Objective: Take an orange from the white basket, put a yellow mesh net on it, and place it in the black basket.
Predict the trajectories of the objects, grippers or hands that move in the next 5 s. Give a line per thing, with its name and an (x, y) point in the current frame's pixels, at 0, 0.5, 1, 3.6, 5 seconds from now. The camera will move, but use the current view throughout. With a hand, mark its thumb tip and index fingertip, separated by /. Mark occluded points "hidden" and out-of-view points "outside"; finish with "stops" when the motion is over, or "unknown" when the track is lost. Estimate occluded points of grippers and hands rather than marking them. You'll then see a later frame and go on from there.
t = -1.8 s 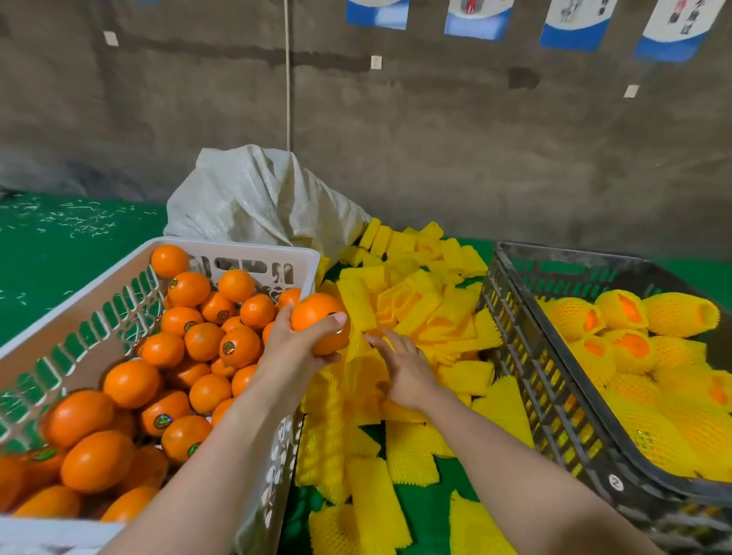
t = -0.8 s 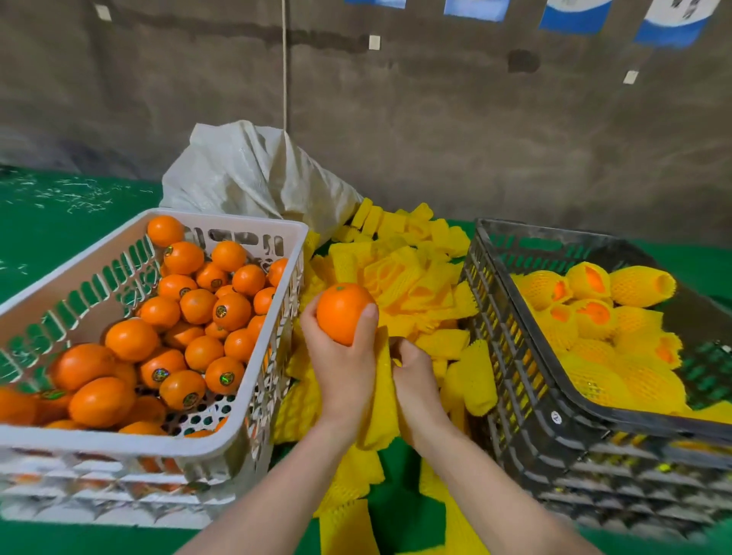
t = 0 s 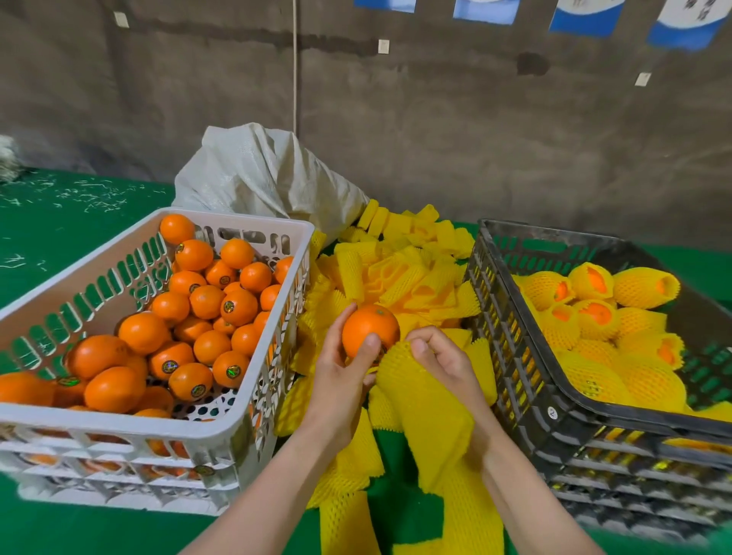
orange: (371, 332) (389, 356) (393, 344) (411, 356) (402, 347)
yellow mesh net: (423, 410) (431, 406) (390, 409) (415, 360) (403, 347)
left hand: (377, 334)/(364, 301) (420, 375)/(402, 325) (375, 329)/(397, 327) (378, 303)/(396, 334) (380, 311)/(413, 320)
right hand: (414, 342)/(401, 349) (415, 334)/(408, 349) (410, 351)/(402, 356) (426, 323)/(411, 317) (439, 305)/(437, 338)

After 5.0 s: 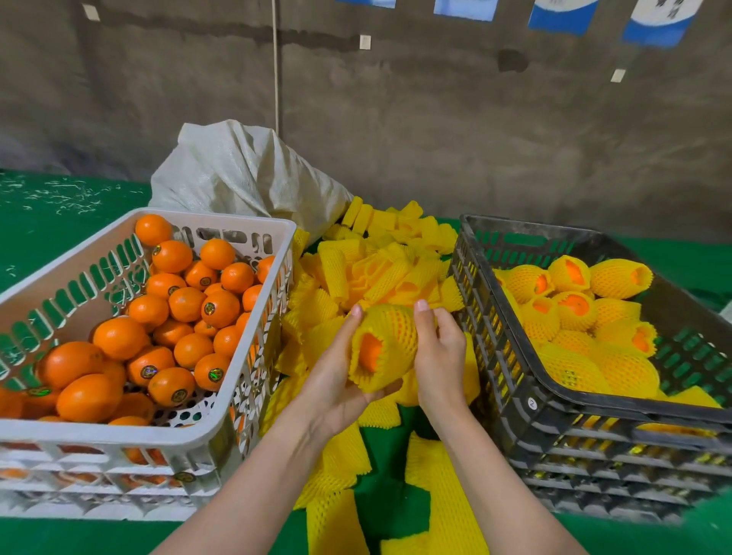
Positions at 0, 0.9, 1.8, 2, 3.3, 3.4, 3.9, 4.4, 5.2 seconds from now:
orange: (383, 344) (395, 346) (571, 344) (535, 328) hidden hidden hidden hidden hidden
yellow mesh net: (384, 344) (395, 346) (567, 343) (531, 327) hidden hidden hidden hidden hidden
orange: (89, 397) (89, 397) (89, 397) (89, 397) (89, 397) (89, 397) (89, 397) (93, 391) (98, 382)
yellow mesh net: hidden hidden hidden hidden hidden hidden hidden (178, 303) (140, 319)
left hand: (361, 308)/(395, 317) (400, 294)/(403, 301) (531, 352)/(549, 348) (533, 350)/(552, 347) (248, 277)/(252, 281) (257, 288)/(260, 291) (265, 284)/(270, 288) (171, 297)/(175, 286) (110, 386)/(122, 358)
right hand: (419, 301)/(418, 334) (385, 328)/(404, 283) (555, 365)/(564, 318) (533, 349)/(521, 305) (403, 283)/(398, 277) (351, 315)/(340, 297) (353, 307)/(349, 295) (204, 279)/(194, 277) (162, 286)/(171, 295)

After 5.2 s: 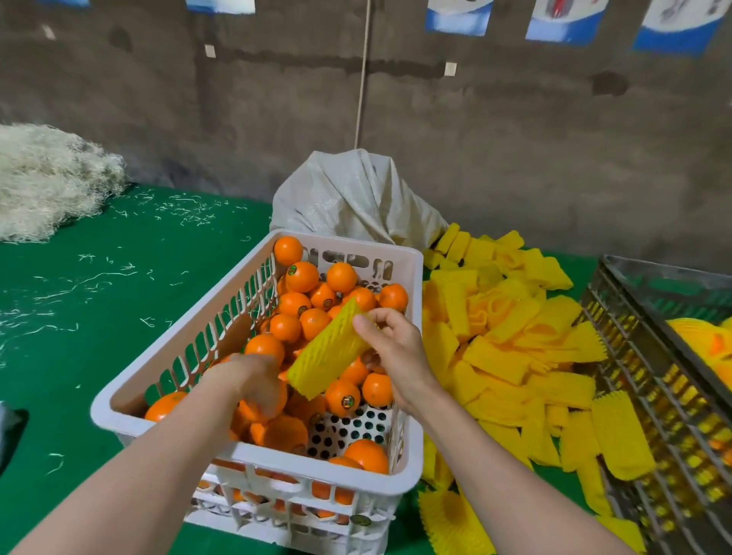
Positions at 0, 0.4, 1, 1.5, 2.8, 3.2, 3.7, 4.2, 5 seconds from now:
orange: (263, 399) (352, 307) (416, 288) (482, 317) (599, 395) (621, 426) (608, 426) (631, 428) (623, 440)
yellow mesh net: (328, 349) (350, 408) (432, 376) (535, 374) (605, 397) (614, 427) (601, 424) (622, 426) (616, 437)
left hand: (274, 405)/(276, 376) (353, 305)/(362, 299) (409, 282)/(438, 299) (482, 295)/(482, 297) (546, 341)/(549, 352) (553, 351)/(574, 382) (551, 365)/(556, 383) (563, 359)/(542, 381) (621, 384)/(598, 386)
right hand: (350, 317)/(354, 327) (358, 342)/(360, 347) (434, 308)/(437, 314) (544, 309)/(545, 315) (622, 351)/(625, 359) (626, 382)/(580, 369) (631, 381)/(586, 375) (641, 384)/(624, 377) (639, 400)/(617, 375)

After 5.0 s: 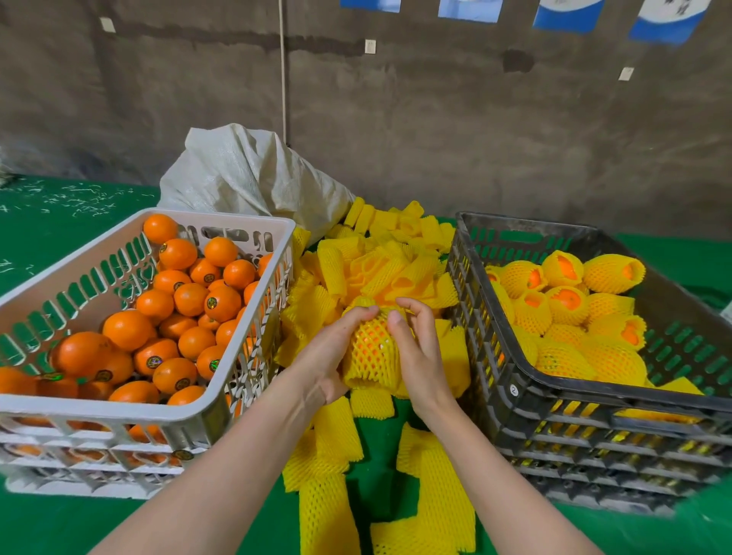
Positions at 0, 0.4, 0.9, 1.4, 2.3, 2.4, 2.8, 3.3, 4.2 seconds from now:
orange: (374, 349) (377, 335) (461, 296) (575, 288) (573, 325) stops
yellow mesh net: (374, 349) (374, 332) (458, 295) (571, 286) (570, 324) stops
orange: (223, 303) (223, 303) (223, 303) (223, 303) (223, 303) (223, 303) (223, 303) (219, 308) (286, 274)
left hand: (386, 308)/(390, 315) (373, 296)/(357, 303) (414, 304)/(430, 303) (528, 331)/(532, 328) (258, 284)/(263, 284) (224, 312)/(235, 324) (236, 313)/(235, 323) (231, 332)/(236, 329) (308, 294)/(288, 239)
right hand: (390, 317)/(388, 301) (349, 346)/(373, 294) (432, 304)/(459, 263) (557, 310)/(569, 267) (490, 261)/(491, 270) (424, 261)/(425, 270) (210, 266)/(212, 261) (220, 309)/(193, 288) (302, 242)/(290, 258)

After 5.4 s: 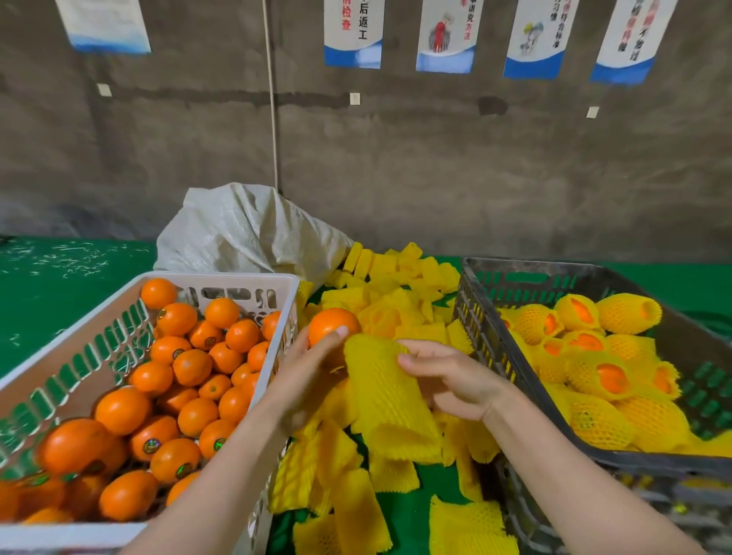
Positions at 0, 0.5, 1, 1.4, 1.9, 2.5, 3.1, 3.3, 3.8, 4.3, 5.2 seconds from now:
orange: (334, 330) (372, 355) (372, 369) (386, 383) (393, 387) (393, 380) (393, 374) (392, 377) (391, 383) (394, 393) (396, 391)
yellow mesh net: (389, 396) (421, 409) (403, 456) (418, 408) (398, 407) (400, 385) (393, 376) (392, 380) (392, 386) (393, 396) (396, 389)
left hand: (345, 329)/(342, 317) (379, 352)/(367, 323) (373, 361)/(362, 354) (374, 362)/(391, 347) (364, 363)/(393, 358) (365, 334)/(373, 347) (350, 334)/(367, 362) (346, 342)/(374, 371) (356, 343)/(375, 361) (384, 347)/(413, 362) (383, 348)/(391, 352)
right hand: (388, 362)/(367, 354) (410, 361)/(403, 372) (392, 399)/(373, 393) (418, 350)/(413, 358) (423, 373)/(414, 379) (424, 334)/(387, 353) (415, 335)/(393, 345) (420, 339)/(398, 335) (408, 348)/(383, 344) (408, 345)/(399, 353) (370, 426)/(389, 352)

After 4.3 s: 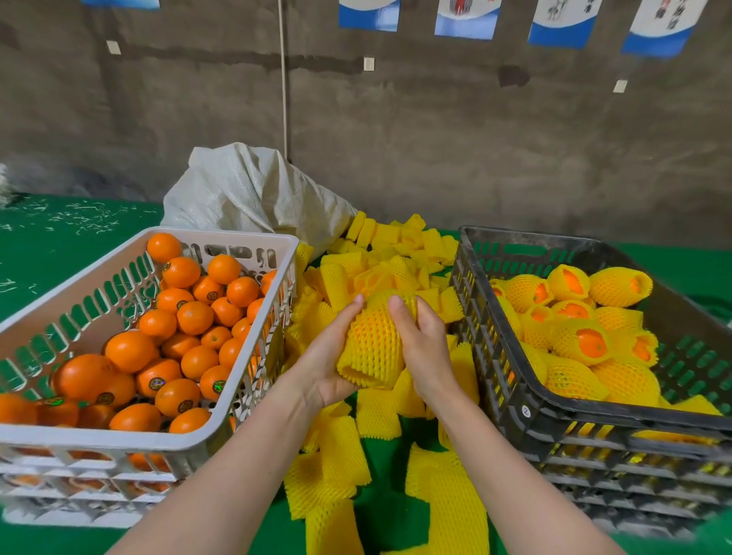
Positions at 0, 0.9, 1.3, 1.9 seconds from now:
orange: (375, 340) (377, 337) (373, 350) (562, 302)
yellow mesh net: (374, 342) (377, 335) (370, 352) (562, 300)
left hand: (368, 297)/(396, 314) (365, 295)/(377, 305) (353, 337)/(380, 334) (569, 405)/(557, 390)
right hand: (389, 294)/(382, 303) (349, 366)/(372, 301) (352, 375)/(369, 314) (529, 322)/(557, 280)

